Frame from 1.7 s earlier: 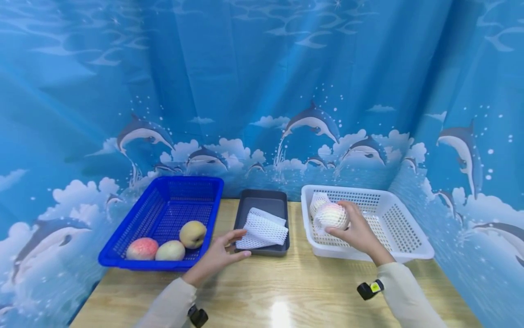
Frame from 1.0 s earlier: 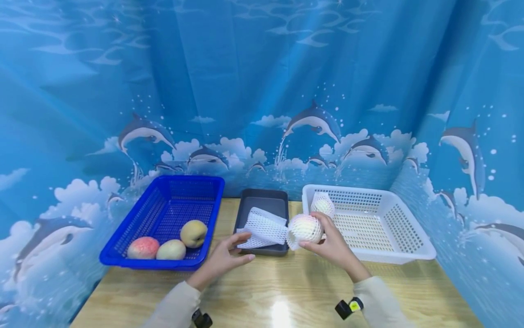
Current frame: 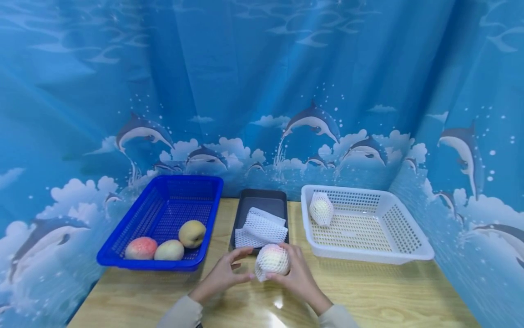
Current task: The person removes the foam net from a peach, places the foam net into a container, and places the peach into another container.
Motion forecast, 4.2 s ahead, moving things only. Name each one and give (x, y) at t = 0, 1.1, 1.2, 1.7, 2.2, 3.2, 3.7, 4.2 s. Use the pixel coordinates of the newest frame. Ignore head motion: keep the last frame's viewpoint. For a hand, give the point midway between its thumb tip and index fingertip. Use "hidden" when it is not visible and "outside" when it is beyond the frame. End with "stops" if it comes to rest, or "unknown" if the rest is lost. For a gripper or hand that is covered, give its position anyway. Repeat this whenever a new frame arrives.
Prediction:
pink and pale yellow peach: (273, 260) (267, 268) stops
left hand: (253, 262) (253, 264) (253, 264) (253, 264) (253, 264) (241, 240) (224, 234) (222, 236)
right hand: (272, 260) (270, 265) (271, 264) (272, 265) (276, 262) (304, 240) (322, 235) (325, 235)

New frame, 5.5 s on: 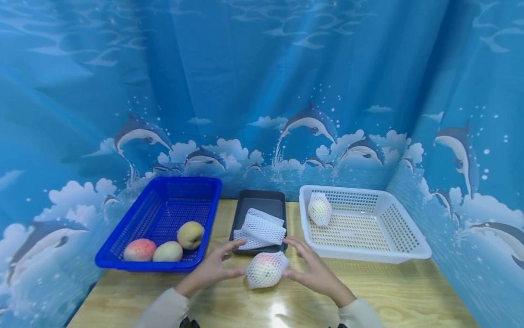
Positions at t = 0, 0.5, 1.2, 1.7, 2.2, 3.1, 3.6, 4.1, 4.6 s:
pink and pale yellow peach: (264, 270) (264, 270) (264, 269) (265, 269) (266, 271) (266, 272) (272, 253) (276, 242) (276, 235)
white foam net: (267, 270) (266, 270) (266, 269) (266, 270) (266, 271) (266, 272) (272, 254) (277, 243) (278, 236)
left hand: (245, 256) (248, 263) (247, 264) (246, 265) (245, 265) (245, 258) (248, 247) (248, 238) (253, 235)
right hand: (283, 256) (272, 264) (271, 268) (269, 269) (268, 272) (268, 270) (274, 254) (280, 241) (281, 235)

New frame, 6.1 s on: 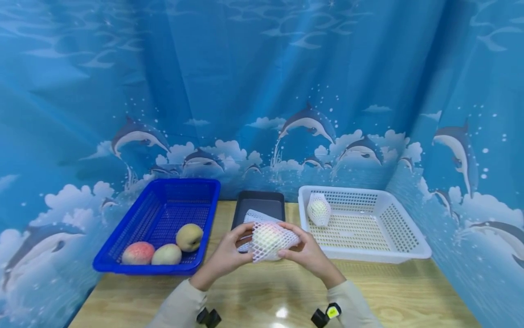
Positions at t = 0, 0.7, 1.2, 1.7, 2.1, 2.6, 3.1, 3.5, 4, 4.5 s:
pink and pale yellow peach: (269, 240) (265, 244) (261, 246) (258, 247) (255, 247) (249, 248) (239, 248) (231, 247) (219, 247) (202, 246)
white foam net: (273, 241) (271, 245) (270, 246) (269, 247) (269, 248) (269, 247) (272, 241) (275, 234) (278, 226) (276, 218)
left hand: (256, 239) (259, 245) (259, 248) (254, 248) (252, 248) (250, 247) (241, 247) (232, 246) (221, 245) (203, 244)
right hand: (277, 237) (277, 242) (277, 244) (281, 244) (282, 244) (283, 242) (288, 237) (292, 231) (293, 225) (291, 219)

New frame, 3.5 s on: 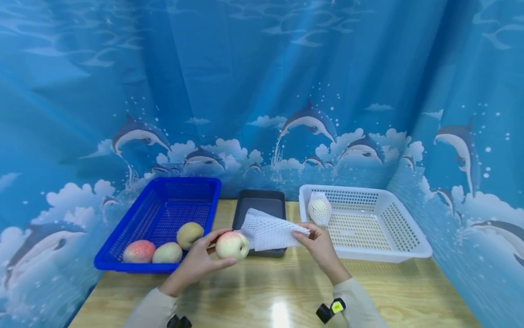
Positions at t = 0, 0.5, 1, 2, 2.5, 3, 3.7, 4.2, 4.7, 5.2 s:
pink and pale yellow peach: (232, 246) (220, 246) (203, 245) (169, 228) (164, 224) (163, 224) (166, 225) stops
white foam net: (275, 233) (279, 225) (277, 217) (275, 209) (272, 203) (268, 201) (265, 210) (264, 217) stops
left hand: (233, 244) (222, 244) (204, 242) (168, 224) (161, 220) (161, 220) (165, 221) (166, 223) stops
right hand: (292, 230) (294, 224) (291, 218) (291, 210) (287, 206) (283, 204) (280, 212) (278, 219) (281, 210) (280, 210)

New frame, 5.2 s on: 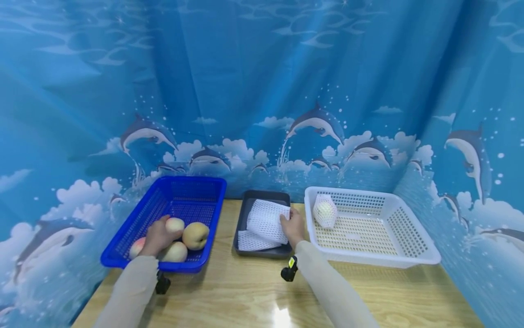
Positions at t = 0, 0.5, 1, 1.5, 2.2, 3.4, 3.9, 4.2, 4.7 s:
pink and pale yellow peach: (173, 228) (173, 230) (172, 230) (172, 229) (172, 225) (161, 225) stops
left hand: (174, 224) (174, 226) (172, 223) (171, 220) (169, 219) (185, 216) (199, 221) (206, 223) (215, 231)
right hand: (285, 211) (287, 204) (302, 188) (320, 184) (331, 195) (327, 204) (326, 210) (324, 212) (323, 216)

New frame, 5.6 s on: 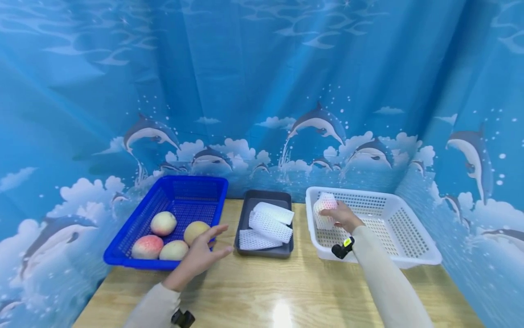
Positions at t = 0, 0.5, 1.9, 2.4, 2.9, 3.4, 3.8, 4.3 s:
peach wrapped in white foam net: (325, 210) (324, 208) (286, 246) (275, 261) (270, 266) (269, 267) (268, 267) (264, 266)
left hand: (229, 236) (235, 241) (248, 254) stops
right hand: (326, 208) (324, 207) (285, 243) (274, 260) (270, 263) stops

